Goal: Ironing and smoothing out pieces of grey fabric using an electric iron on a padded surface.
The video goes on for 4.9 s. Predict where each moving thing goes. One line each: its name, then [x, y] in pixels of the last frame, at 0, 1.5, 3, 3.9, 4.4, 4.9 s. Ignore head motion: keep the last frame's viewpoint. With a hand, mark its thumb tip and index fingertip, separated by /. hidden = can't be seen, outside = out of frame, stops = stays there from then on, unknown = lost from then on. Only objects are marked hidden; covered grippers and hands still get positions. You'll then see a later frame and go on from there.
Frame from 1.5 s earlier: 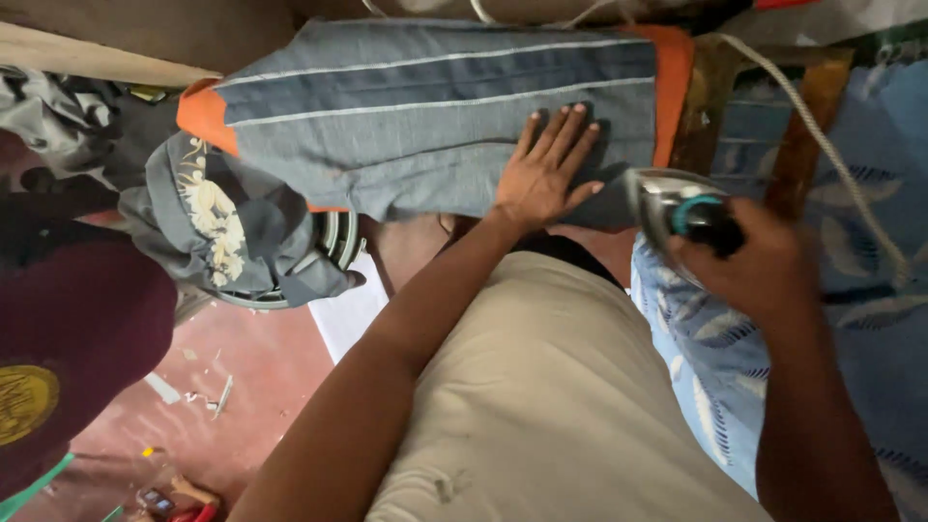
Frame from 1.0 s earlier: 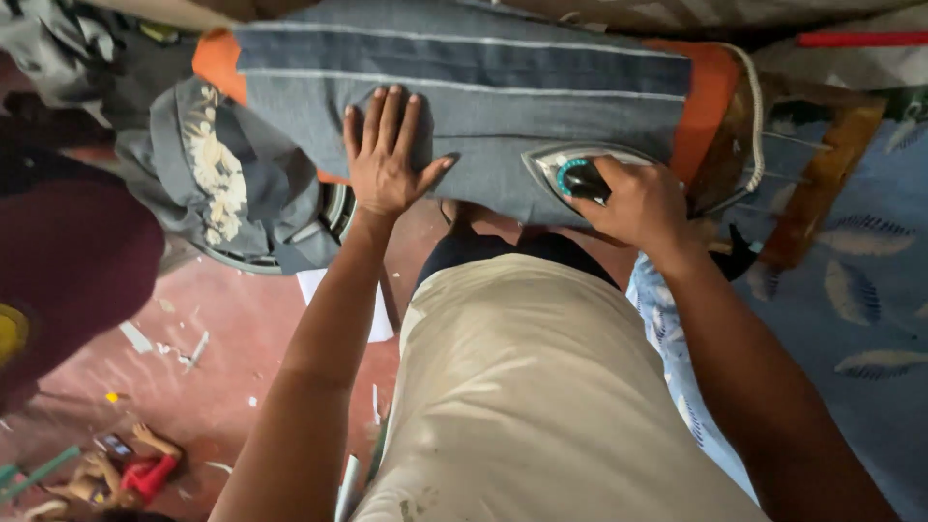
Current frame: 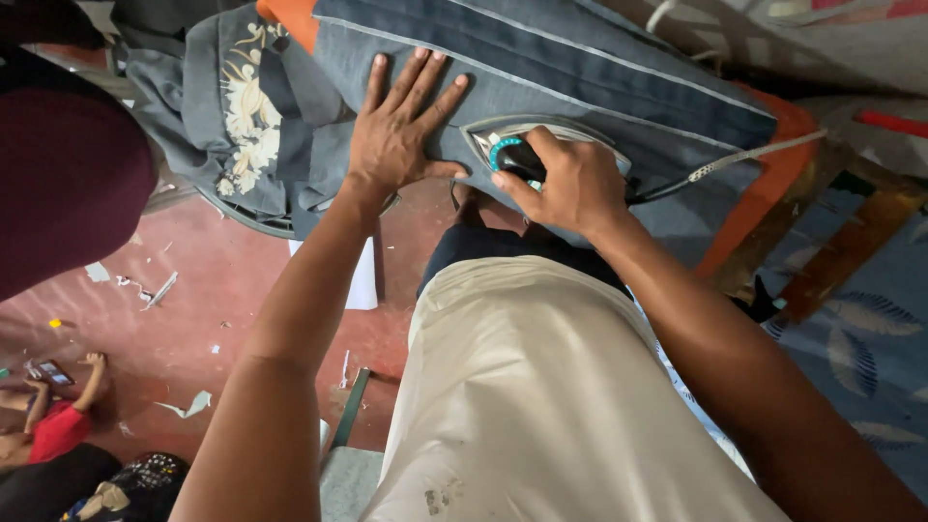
electric iron with teal dial: [536, 160] [480, 143] [481, 158] [676, 256] [683, 290] [699, 289]
grey fabric with dark stripe: [536, 109] [536, 109] [536, 109] [513, 99] [511, 105] [511, 94]
left hand: [472, 180]/[467, 79] [421, 132]/[399, 85] [396, 167]/[363, 125] [511, 162]/[494, 103] [529, 223]/[544, 173] [615, 241]/[659, 172]
right hand: [499, 176]/[532, 146] [455, 161]/[482, 128] [453, 181]/[450, 159] [640, 258]/[677, 255] [656, 298]/[689, 300] [666, 297]/[700, 300]

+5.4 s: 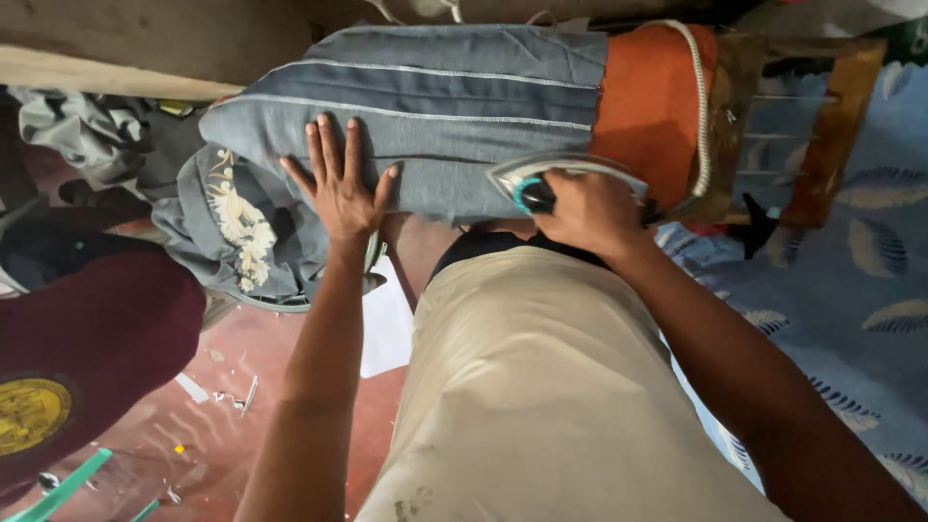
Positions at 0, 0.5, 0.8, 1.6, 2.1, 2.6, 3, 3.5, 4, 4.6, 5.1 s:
electric iron with teal dial: [558, 188] [543, 187] [648, 224] [644, 199] [615, 168] [568, 152] [522, 144] [459, 126] [450, 128] [465, 129] [461, 133]
grey fabric with dark stripe: [420, 123] [414, 123] [409, 131] [405, 130] [406, 121] [389, 121] stops
left hand: [398, 168]/[354, 122] [402, 162]/[351, 117] [459, 173]/[429, 115] [560, 201]/[575, 108] [559, 187]/[556, 93] [348, 142]/[272, 115] [361, 125]/[316, 84] [357, 118]/[308, 74] [354, 116]/[305, 75] [346, 102]/[307, 64] [348, 115]/[309, 75]
right hand: [537, 215]/[556, 191] [524, 216]/[535, 181] [625, 225]/[652, 215] [628, 204]/[648, 186] [596, 184]/[621, 161] [552, 173]/[575, 148] [509, 162]/[538, 142] [445, 143]/[460, 111] [433, 154]/[435, 115] [457, 144]/[467, 114] [447, 153]/[449, 118]

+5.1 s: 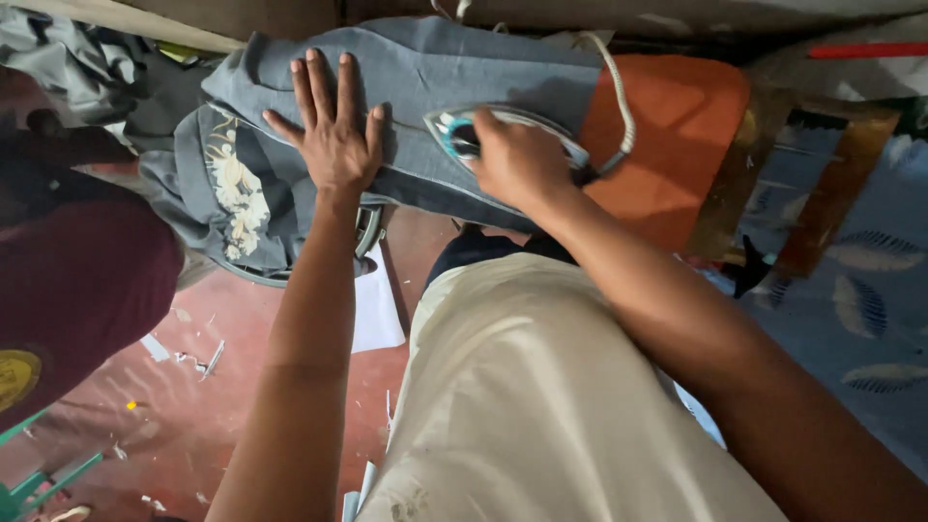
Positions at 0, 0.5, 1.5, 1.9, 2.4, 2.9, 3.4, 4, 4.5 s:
electric iron with teal dial: [493, 142] [663, 230] [563, 175] [483, 148] [461, 149] [459, 143] [377, 121] [362, 131] [380, 134]
grey fabric with dark stripe: [413, 113] [417, 130] [446, 125] stops
left hand: [380, 105]/[343, 56] [491, 170]/[480, 95] [413, 150]/[376, 99] [385, 121]/[350, 77] [350, 112]/[329, 70] [331, 101]/[314, 56] [292, 89]/[267, 50] [291, 139]/[248, 108] [315, 197]/[277, 184]
right hand: [476, 159]/[485, 125] [652, 233]/[680, 214] [545, 196]/[561, 162] [467, 168]/[481, 137] [448, 167]/[456, 129] [448, 159]/[471, 130] [369, 136]/[379, 100] [347, 147]/[353, 106] [357, 148]/[375, 116]

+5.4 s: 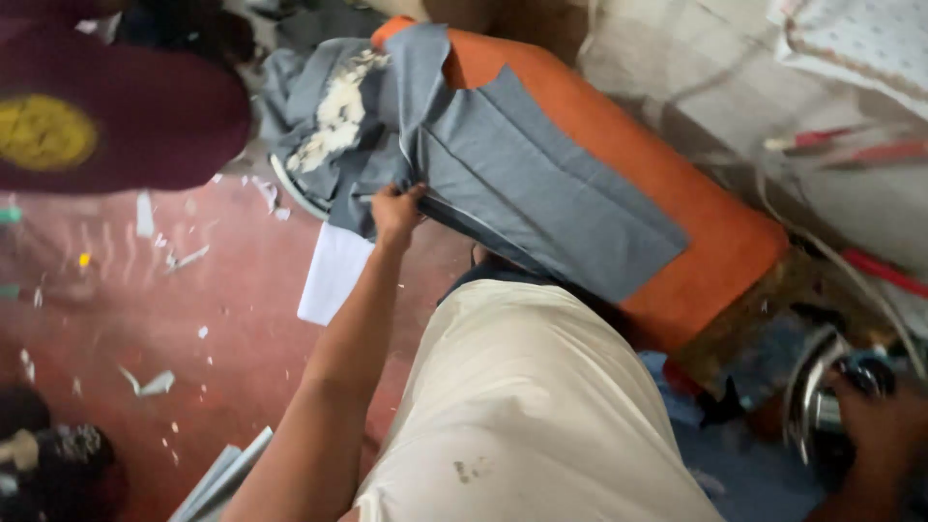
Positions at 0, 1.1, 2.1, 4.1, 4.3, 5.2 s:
electric iron with teal dial: [838, 406] [815, 364] hidden [816, 360] stops
grey fabric with dark stripe: [522, 181] [352, 143] [398, 116] stops
grey fabric with floral embroidery: [336, 113] [336, 113] outside [648, 104] [600, 124] [593, 160]
left hand: [425, 184]/[418, 189] [287, 103]/[283, 85] outside [316, 18]/[320, 10] [405, 111]/[403, 107] [550, 142]/[562, 90]
right hand: [823, 371]/[880, 385] [810, 322]/[864, 324] [464, 246]/[463, 155] outside [794, 363]/[788, 339] [638, 248]/[684, 225]

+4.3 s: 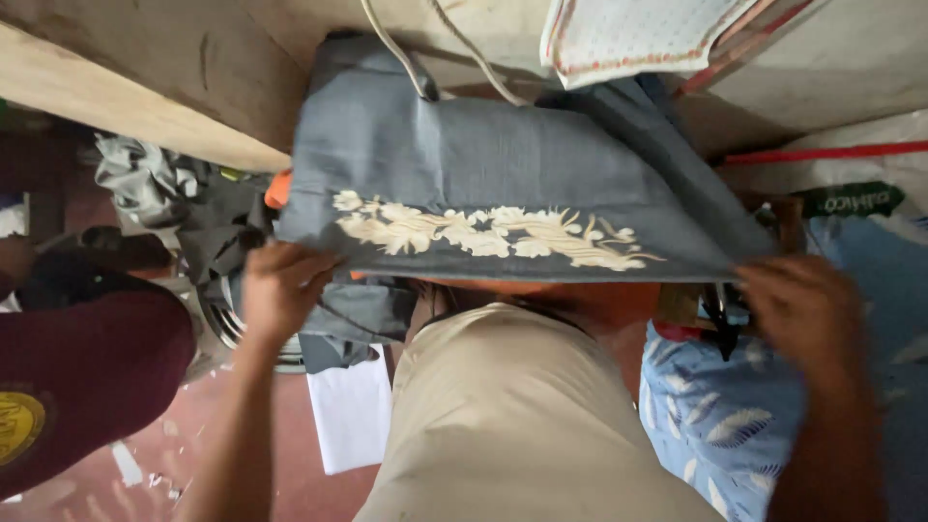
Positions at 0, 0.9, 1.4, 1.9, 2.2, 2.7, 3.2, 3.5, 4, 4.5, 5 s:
electric iron with teal dial: [728, 302] [728, 302] [728, 302] [762, 257] [782, 260] [642, 244] [833, 240] [799, 208] [757, 204] [737, 214] [593, 227]
grey fabric with floral embroidery: [493, 188] [507, 209] [487, 211] [491, 215] [491, 215] [474, 215] stops
left hand: [336, 262]/[334, 260] [464, 214]/[450, 172] [429, 216]/[407, 173] [518, 268]/[509, 224] [477, 257]/[458, 222] [356, 249]/[358, 260] [357, 258]/[366, 263] [353, 259]/[354, 262] [349, 277]/[348, 275] [400, 253]/[380, 239] [481, 235]/[464, 200]
right hand: [753, 281]/[736, 265] [583, 253]/[606, 217] [573, 274]/[597, 235] [765, 231]/[776, 224] [784, 226]/[785, 251] [637, 242]/[642, 221] [807, 234]/[853, 228] [766, 216]/[766, 181] [718, 205]/[741, 173] [696, 226]/[706, 199] [532, 236]/[547, 220]

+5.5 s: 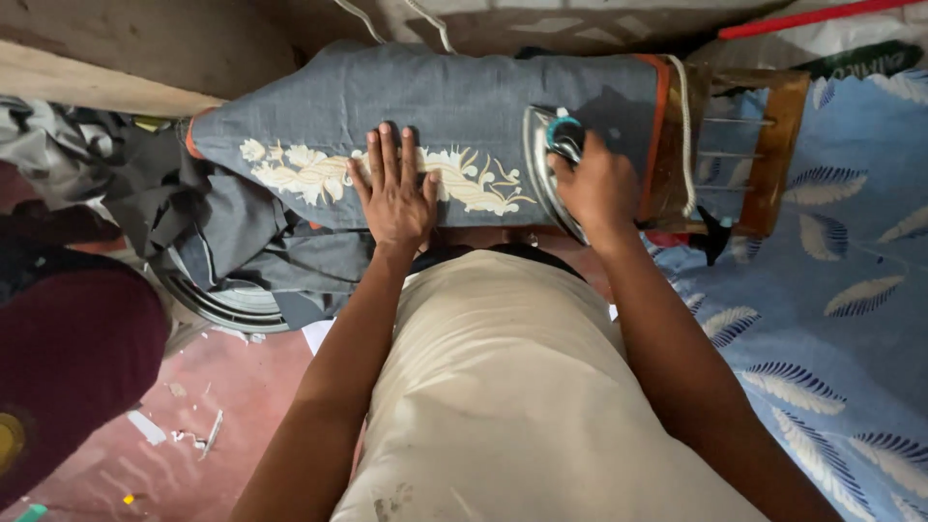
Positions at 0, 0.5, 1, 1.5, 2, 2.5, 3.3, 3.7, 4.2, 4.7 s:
electric iron with teal dial: [561, 162] [552, 172] [601, 140] [640, 174] [701, 241] [741, 177] [422, 173] [321, 169] [274, 163] [418, 168]
grey fabric with floral embroidery: [428, 138] [428, 138] [428, 138] [428, 138] [429, 146] [464, 152] [469, 133] [469, 133] [460, 123] [462, 133]
left hand: [434, 171]/[406, 130] [502, 192]/[494, 138] [512, 192]/[509, 141] [514, 192]/[508, 139] [566, 198]/[576, 133] [561, 176]/[553, 119] [344, 163]/[303, 127] [271, 200]/[248, 192] [300, 217]/[299, 221] [301, 239]/[295, 243]
right hand: [557, 161]/[582, 156] [546, 174]/[572, 169] [596, 129]/[624, 127] [633, 163]/[665, 164] [692, 220]/[729, 215] [737, 200]/[749, 171] [419, 184]/[414, 157] [329, 185]/[311, 157] [278, 179]/[278, 155] [412, 180]/[418, 154]

